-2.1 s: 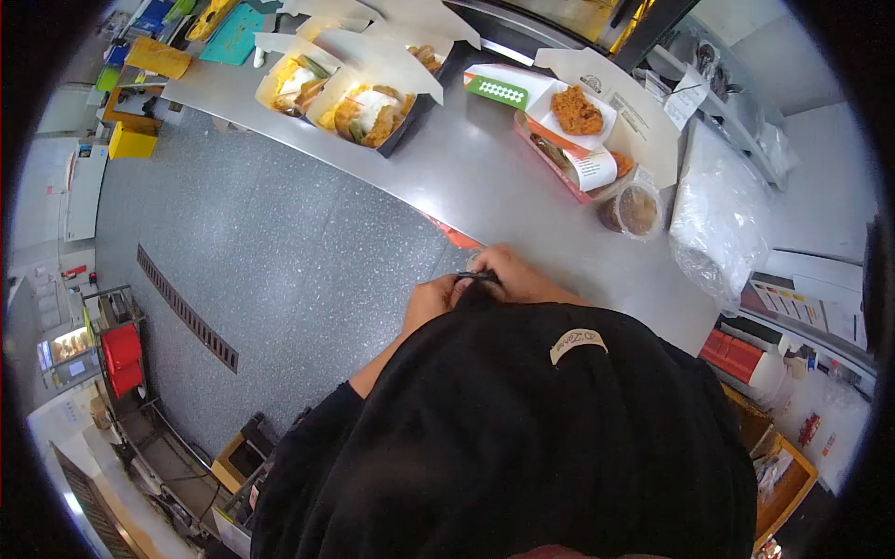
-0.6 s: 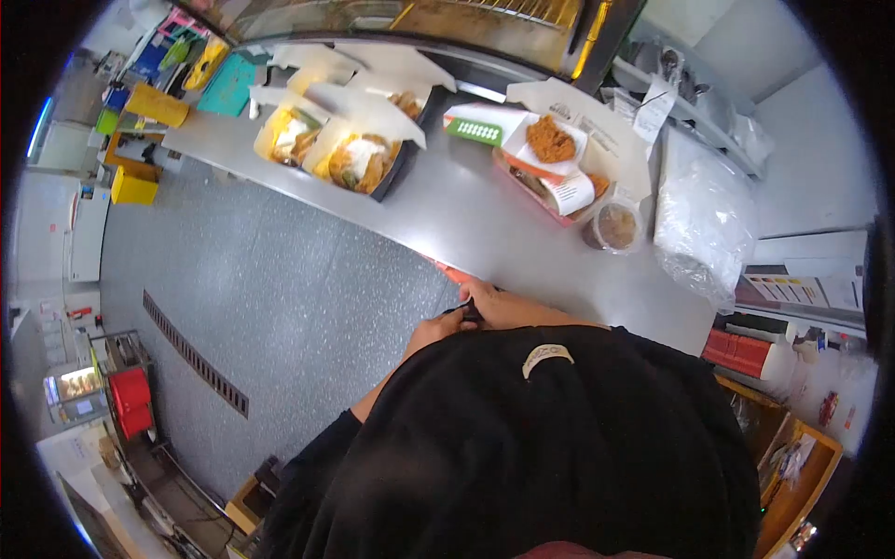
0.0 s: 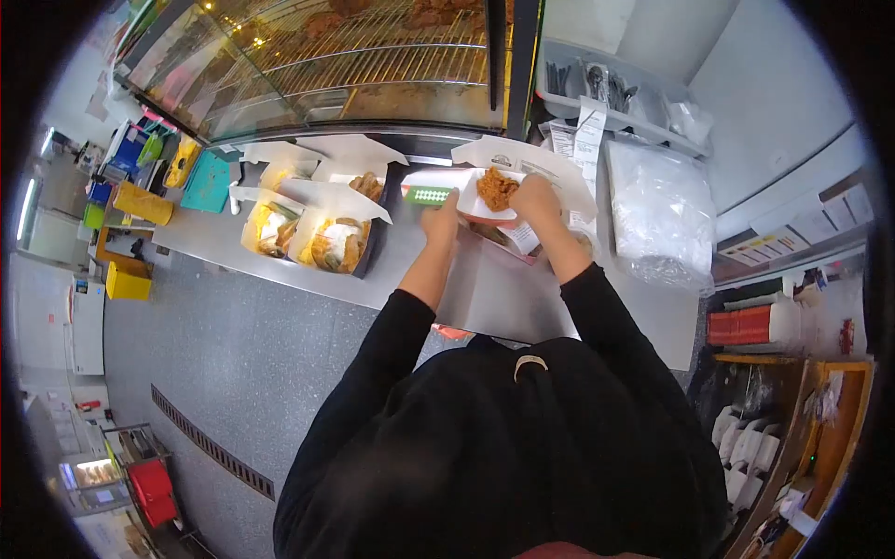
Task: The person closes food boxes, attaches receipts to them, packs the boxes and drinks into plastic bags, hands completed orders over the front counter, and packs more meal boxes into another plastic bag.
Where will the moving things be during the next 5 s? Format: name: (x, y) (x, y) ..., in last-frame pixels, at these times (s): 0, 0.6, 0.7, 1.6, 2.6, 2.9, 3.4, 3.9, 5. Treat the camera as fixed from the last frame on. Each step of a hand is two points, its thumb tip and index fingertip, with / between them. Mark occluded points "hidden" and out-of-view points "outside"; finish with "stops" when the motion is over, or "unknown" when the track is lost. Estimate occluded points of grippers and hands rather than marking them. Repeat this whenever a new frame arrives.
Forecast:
small white and orange clamshell chicken box: (473, 193) (439, 260) stops
printed order receipt: (519, 236) (519, 236) (519, 236) (637, 269) (627, 299) (627, 299) (613, 297) stops
left hand: (451, 191)/(452, 201) (412, 270)/(406, 268) (411, 273)/(405, 270) (511, 381)/(515, 364) (566, 312)/(567, 310) (562, 320)/(559, 315) (600, 338)/(602, 312) (607, 339)/(597, 291) (604, 341)/(590, 283)
right hand: (519, 192)/(524, 194) (494, 273)/(498, 254) (501, 250)/(509, 237) (640, 277)/(637, 275) (657, 362)/(656, 362) (669, 341)/(669, 338) (618, 323)/(620, 317) (622, 327)/(619, 318) (620, 312)/(616, 302)

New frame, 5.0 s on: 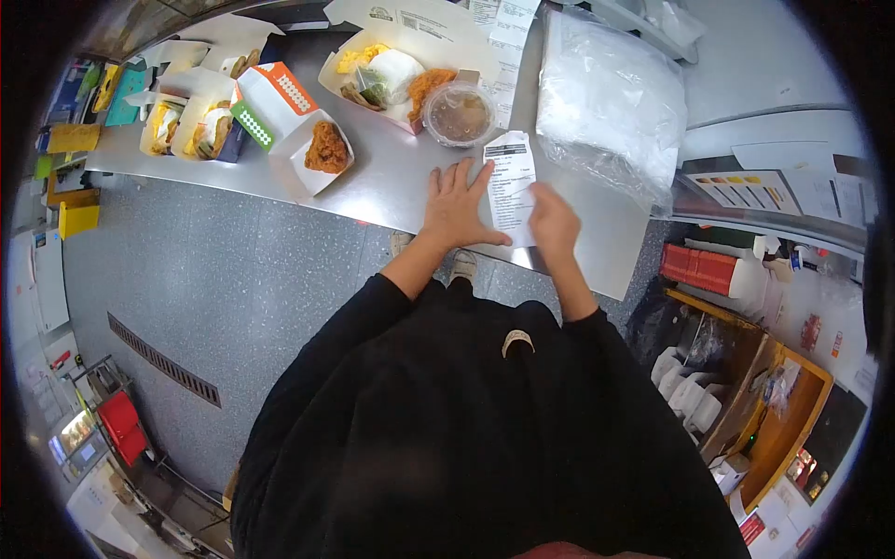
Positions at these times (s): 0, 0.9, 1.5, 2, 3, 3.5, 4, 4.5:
small white and orange clamshell chicken box: (294, 131) (294, 131) (296, 131) (302, 128) (284, 168) (294, 165) (295, 156) (286, 150)
left hand: (504, 240)/(488, 161) (504, 244)/(488, 162) (313, 170)/(284, 166) (255, 117)/(242, 101) (321, 207)/(279, 177) (322, 205)/(287, 160) (316, 189)/(299, 126) (315, 176)/(292, 122)
right hand: (532, 206)/(528, 193) (544, 223)/(542, 213) (509, 180)/(513, 165) (277, 102)/(284, 59) (318, 188)/(293, 180) (336, 192)/(310, 186) (311, 158)/(329, 128) (309, 153)/(320, 132)

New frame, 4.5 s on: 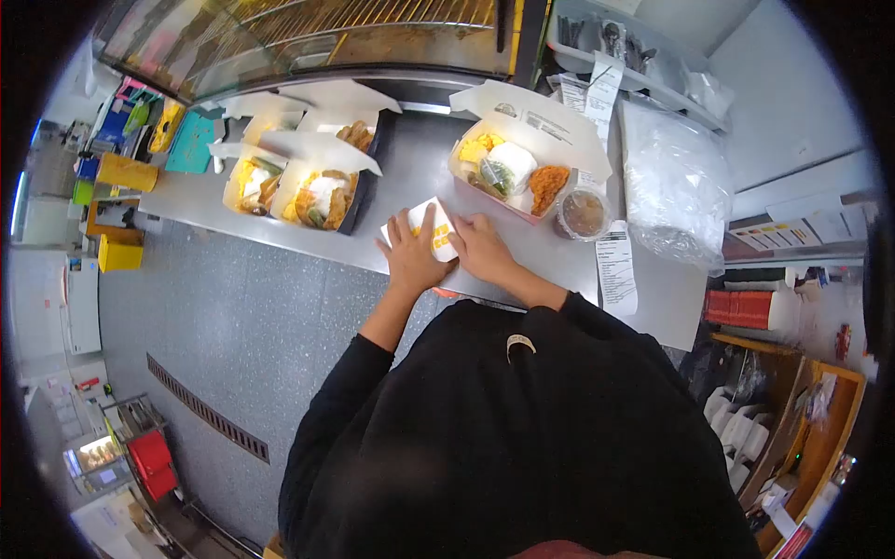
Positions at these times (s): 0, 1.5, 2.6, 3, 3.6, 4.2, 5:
large cream and red meal box: (520, 158) (532, 184) stops
left hand: (453, 260)/(432, 208) (477, 180)/(498, 147) (506, 173)/(489, 148) (506, 186)/(493, 151) (507, 167)/(484, 158) (511, 203)/(515, 152) (491, 208)/(524, 182)
right hand: (451, 238)/(455, 218) (597, 176)/(600, 134) (567, 184)/(580, 164) (586, 190)/(578, 169) (572, 179)/(585, 173) (557, 204)/(566, 160) (568, 217)/(553, 190)

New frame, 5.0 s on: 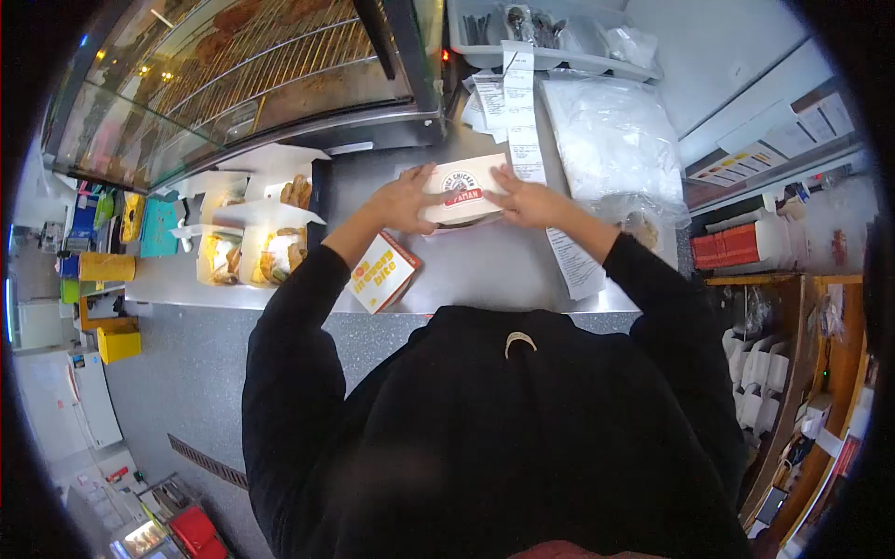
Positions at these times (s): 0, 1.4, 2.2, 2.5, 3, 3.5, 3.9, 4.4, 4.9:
clear plastic carrier bag: hidden hidden hidden hidden hidden (629, 138) (703, 71) (671, 114) (604, 239)
left hand: (430, 228)/(455, 194) (470, 238)/(465, 178) (460, 231)/(466, 183) (459, 229)/(465, 182) (473, 221)/(454, 168) (620, 141)/(613, 96) (608, 148)/(577, 108) (521, 105)/(621, 69) (375, 279)/(513, 226)
right hand: (507, 214)/(485, 193) (501, 223)/(491, 194) (502, 220)/(489, 195) (505, 222)/(489, 197) (604, 151)/(603, 143) (629, 129)/(620, 126) (743, 62)/(732, 53) (713, 84)/(689, 63) (665, 139)/(626, 129)

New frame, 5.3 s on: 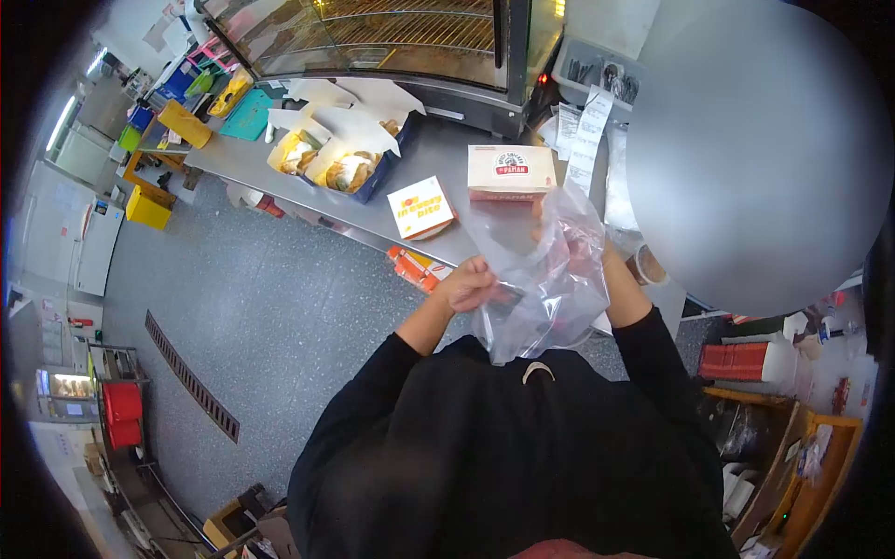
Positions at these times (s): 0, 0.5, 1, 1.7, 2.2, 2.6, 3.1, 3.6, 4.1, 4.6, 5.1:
clear plastic carrier bag: (543, 279) (440, 266) (444, 286) (697, 400) (705, 558) (721, 553) (765, 546) (793, 528) (786, 534) (791, 517) (752, 500)
white sticker label sheet: hidden hidden hidden hidden hidden outside outside (746, 558) outside (799, 495) (747, 453)
left hand: (495, 275)/(512, 263) (382, 256)/(386, 254) (429, 224)/(454, 236) (579, 326)/(611, 271) (728, 537)/(729, 537) (755, 532)/(750, 534) (795, 520)/(795, 518) (772, 552)/(775, 552) (774, 553)/(774, 548) (809, 500)/(805, 500) (769, 475)/(765, 466)
right hand: (556, 208)/(536, 205) (563, 215)/(568, 210) (467, 263)/(467, 256) (728, 468)/(729, 473) outside outside outside outside outside (804, 510)/(811, 501) (764, 479)/(771, 470)

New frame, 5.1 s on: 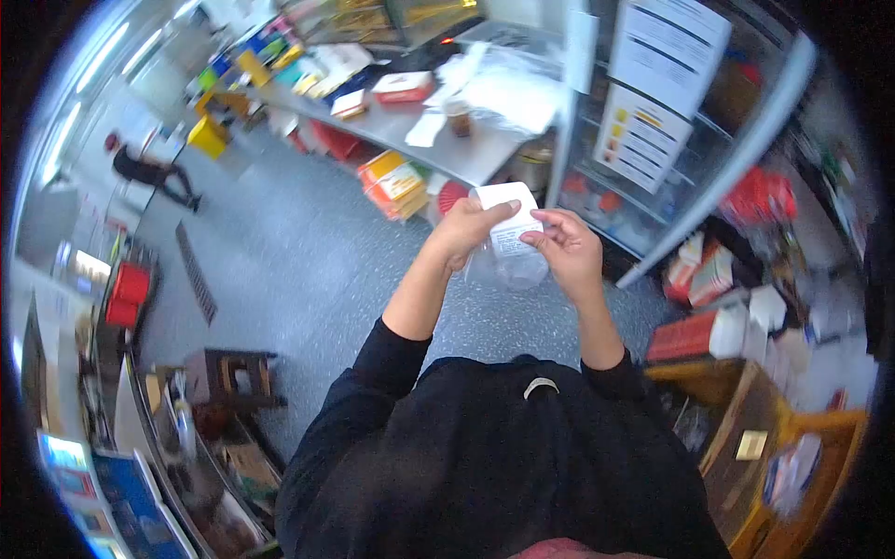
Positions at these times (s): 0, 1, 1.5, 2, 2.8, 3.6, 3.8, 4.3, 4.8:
clear plastic carrier bag: (506, 261) (386, 68) (433, 69) (408, 46) (408, 46) (408, 46) (415, 40) (386, 86) (392, 92)
white sticker label sheet: (509, 214) (418, 53) (486, 47) stops
small printed sticker: hidden (400, 45) (430, 40) (389, 74) (393, 86) hidden hidden hidden hidden
left hand: (512, 200)/(519, 205) (406, 35)/(411, 38) (463, 31)/(465, 33) (382, 93)/(393, 77) (387, 94)/(395, 83) (390, 75)/(397, 69) (408, 39)/(407, 37) (365, 85)/(371, 81) (366, 100)/(361, 98)
right hand: (531, 235)/(534, 213) (409, 42)/(412, 40) (431, 45)/(435, 45) (396, 76)/(398, 77) (394, 83)/(404, 83) (398, 62)/(408, 51) (418, 66)/(423, 63) (508, 29)/(514, 28) (581, 57)/(588, 56)

